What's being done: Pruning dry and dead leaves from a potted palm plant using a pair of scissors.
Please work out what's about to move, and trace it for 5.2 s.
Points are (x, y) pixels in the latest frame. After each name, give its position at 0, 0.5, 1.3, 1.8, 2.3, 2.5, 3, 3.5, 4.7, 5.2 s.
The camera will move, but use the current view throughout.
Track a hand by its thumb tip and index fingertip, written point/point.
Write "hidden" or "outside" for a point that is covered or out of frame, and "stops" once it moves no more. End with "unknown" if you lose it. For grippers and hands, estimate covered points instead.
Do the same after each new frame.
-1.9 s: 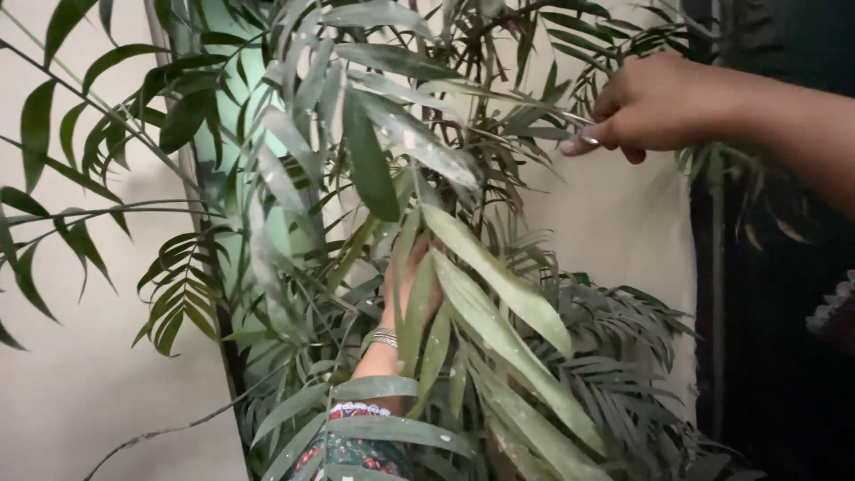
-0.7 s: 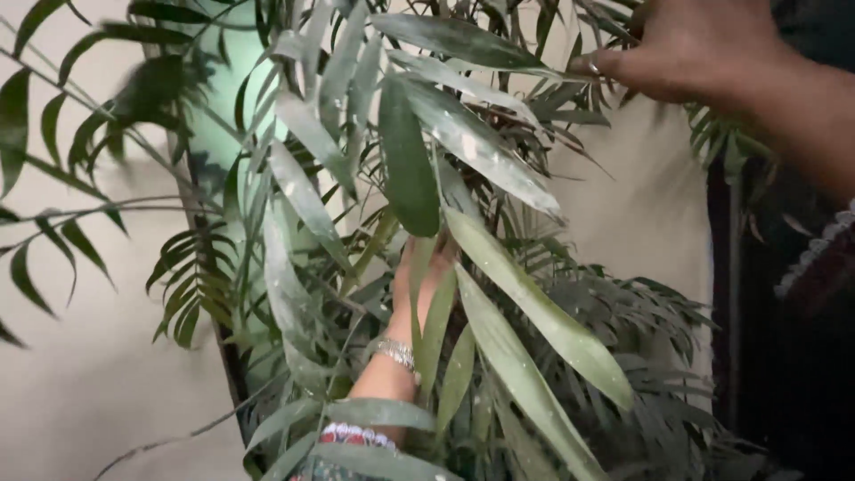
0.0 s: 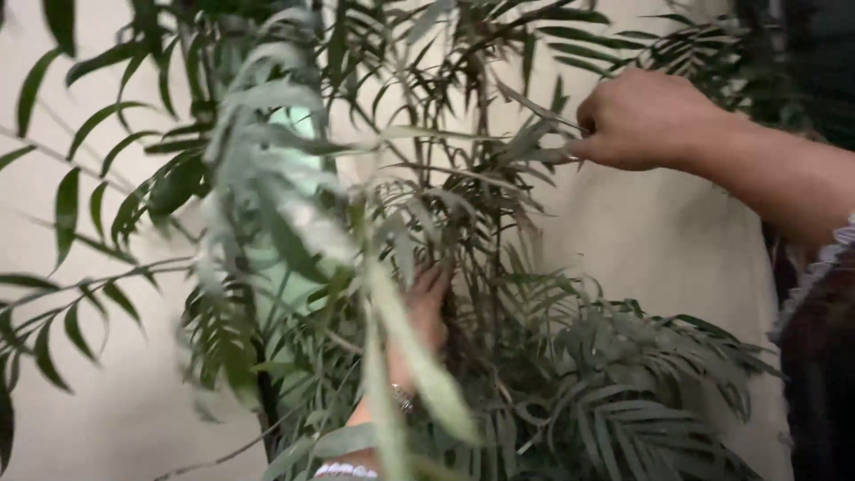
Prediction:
metal scissors: (554, 118) (529, 71) (552, 58) (539, 68) (527, 36) (532, 53) (547, 103) (520, 108) (532, 102) (548, 126)
left hand: (444, 316)/(447, 268) (430, 322)/(446, 272) (435, 316)/(440, 279) (431, 319)/(446, 277) (459, 312)/(462, 282) (449, 311)/(451, 283) (417, 326)/(433, 276) (413, 300)/(427, 276) (443, 308)/(446, 283) (451, 315)/(454, 283)
right hand: (570, 154)/(609, 145) (517, 109)/(571, 101) (554, 84)/(595, 56) (565, 99)/(583, 80) (560, 83)/(572, 67) (564, 81)/(577, 61) (561, 149)/(610, 123) (536, 129)/(564, 126) (524, 97)/(562, 134) (569, 117)/(576, 162)

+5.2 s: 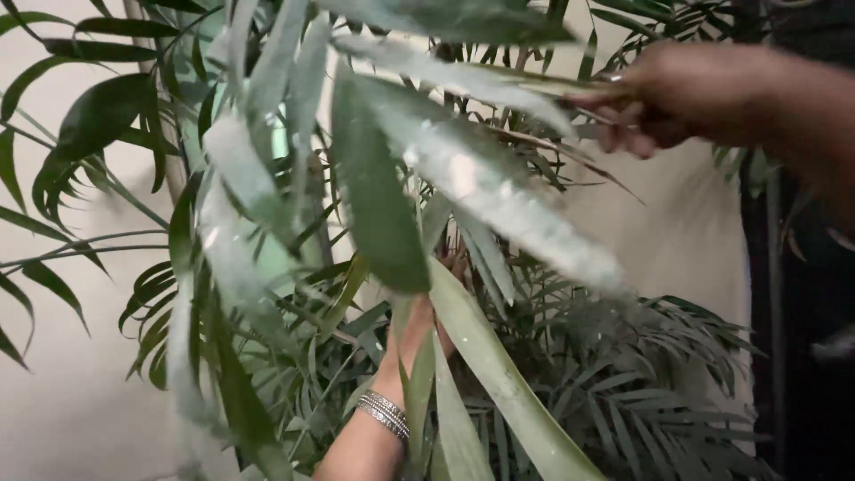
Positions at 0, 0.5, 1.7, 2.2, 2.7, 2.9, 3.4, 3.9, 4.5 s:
metal scissors: (581, 91) hidden (638, 226) (666, 289) (695, 317) (716, 399) (803, 142) (793, 82) (774, 61)
left hand: (451, 304)/(454, 270) (435, 395)/(440, 357) (433, 305)/(447, 259) (441, 302)/(454, 255) (429, 300)/(439, 251) (425, 298)/(437, 245) (417, 302)/(430, 252) (426, 304)/(436, 253) (432, 302)/(447, 246)
right hand: (608, 81)/(609, 135) (564, 71)/(557, 82) (637, 260)/(684, 271) (681, 327)/(714, 323) (737, 353)/(757, 343) (746, 417)/(740, 402) (815, 211)/outside (808, 135)/outside (788, 105)/(838, 79)

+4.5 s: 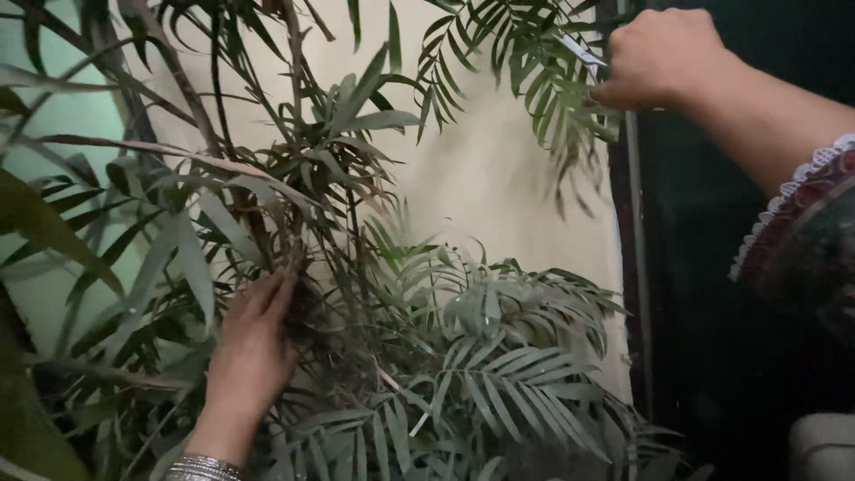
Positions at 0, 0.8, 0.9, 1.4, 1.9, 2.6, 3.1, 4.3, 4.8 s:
metal scissors: (584, 55) (632, 59) (655, 41) (620, 7) (577, 51) (520, 44) (573, 66) outside (592, 157)
left hand: (277, 339)/(287, 272) (268, 336)/(276, 278) (268, 337)/(276, 281) (279, 338)/(286, 281) (284, 338)/(291, 285) (286, 341)/(297, 286) (299, 330)/(310, 279) (364, 292)/(362, 271) (416, 338)/(412, 282)
right hand: (599, 98)/(634, 72) (659, 108)/(688, 90) (671, 89)/(706, 71) (624, 72)/(677, 60) (573, 93)/(573, 129) (511, 103)/(541, 128) (570, 114)/(578, 151) (550, 126)/(549, 137) unknown

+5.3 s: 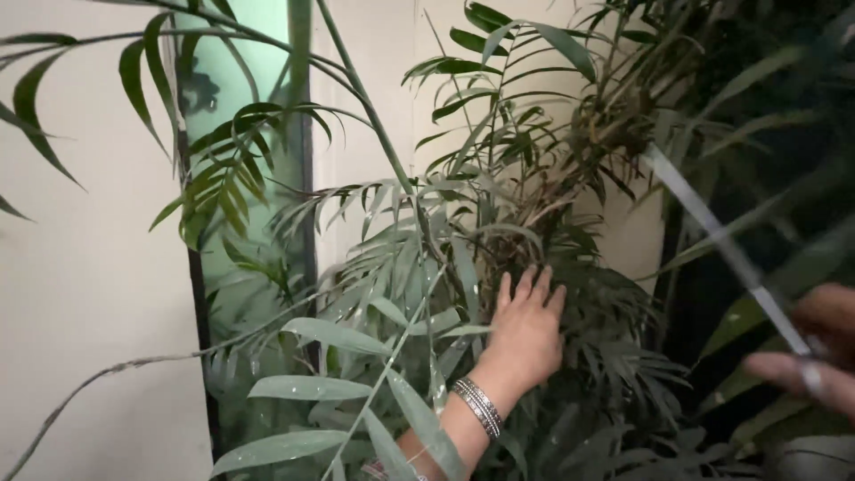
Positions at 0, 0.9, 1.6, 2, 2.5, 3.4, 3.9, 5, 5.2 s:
metal scissors: (748, 274) (600, 255) (577, 248) (569, 226) (576, 260) (560, 431) (565, 385) (502, 465) (491, 454)
left hand: (550, 329)/(558, 280) (497, 212)/(498, 191) (507, 238)/(506, 211) (493, 226)/(493, 222) (462, 255)/(443, 214) (498, 409)/(491, 403) (500, 457)/(507, 437) outside outside/(451, 458)
right hand: (756, 362)/(787, 346) (615, 307)/(661, 309) (577, 289)/(631, 298) (572, 266)/(604, 262) (575, 296)/(613, 294) (555, 454)/(592, 455) (557, 415)/(586, 422) outside outside

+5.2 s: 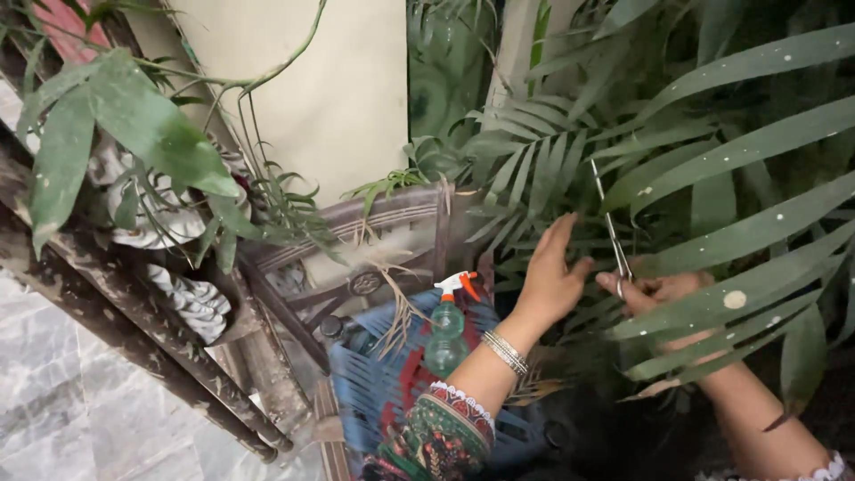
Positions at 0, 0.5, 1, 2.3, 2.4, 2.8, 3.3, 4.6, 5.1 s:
metal scissors: (613, 234) hidden hidden (502, 398) (502, 398) (502, 391) (522, 391) (492, 399) (486, 380)
dry brown palm frond: (397, 309) (397, 309) (397, 309) (397, 309) (397, 309) (397, 309) (397, 309) (550, 307) outside
left hand: (586, 261)/(572, 216) (521, 267)/(525, 251) (471, 289)/(460, 269) (485, 387)/(488, 372) (492, 399)/(497, 382) (504, 402)/(505, 380) (520, 402)/(521, 389) (520, 342)/(533, 329) outside/(602, 465)
right hand: (603, 286)/(632, 300) (678, 259)/(687, 275) unknown

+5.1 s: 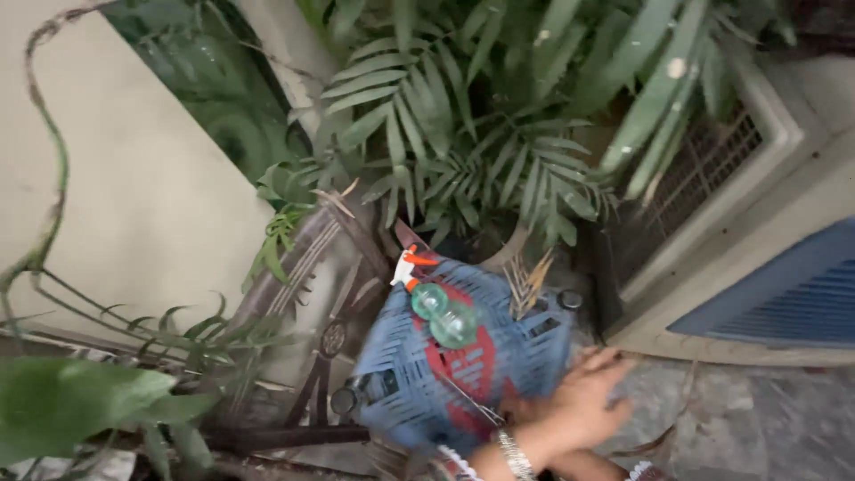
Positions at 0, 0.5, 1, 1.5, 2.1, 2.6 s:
metal scissors: (478, 405) (506, 397) (568, 441) (568, 441) (568, 441) hidden
left hand: (636, 408)/(633, 364) (584, 408)/(580, 378) (615, 411)/(595, 362) (721, 329)/(704, 257) (762, 289)/(754, 216) (821, 229)/(833, 141)
right hand: (499, 424)/(500, 402) (541, 416)/(531, 387) (629, 412)/(625, 368) (783, 329)/(824, 259) (802, 299)/(844, 226) outside

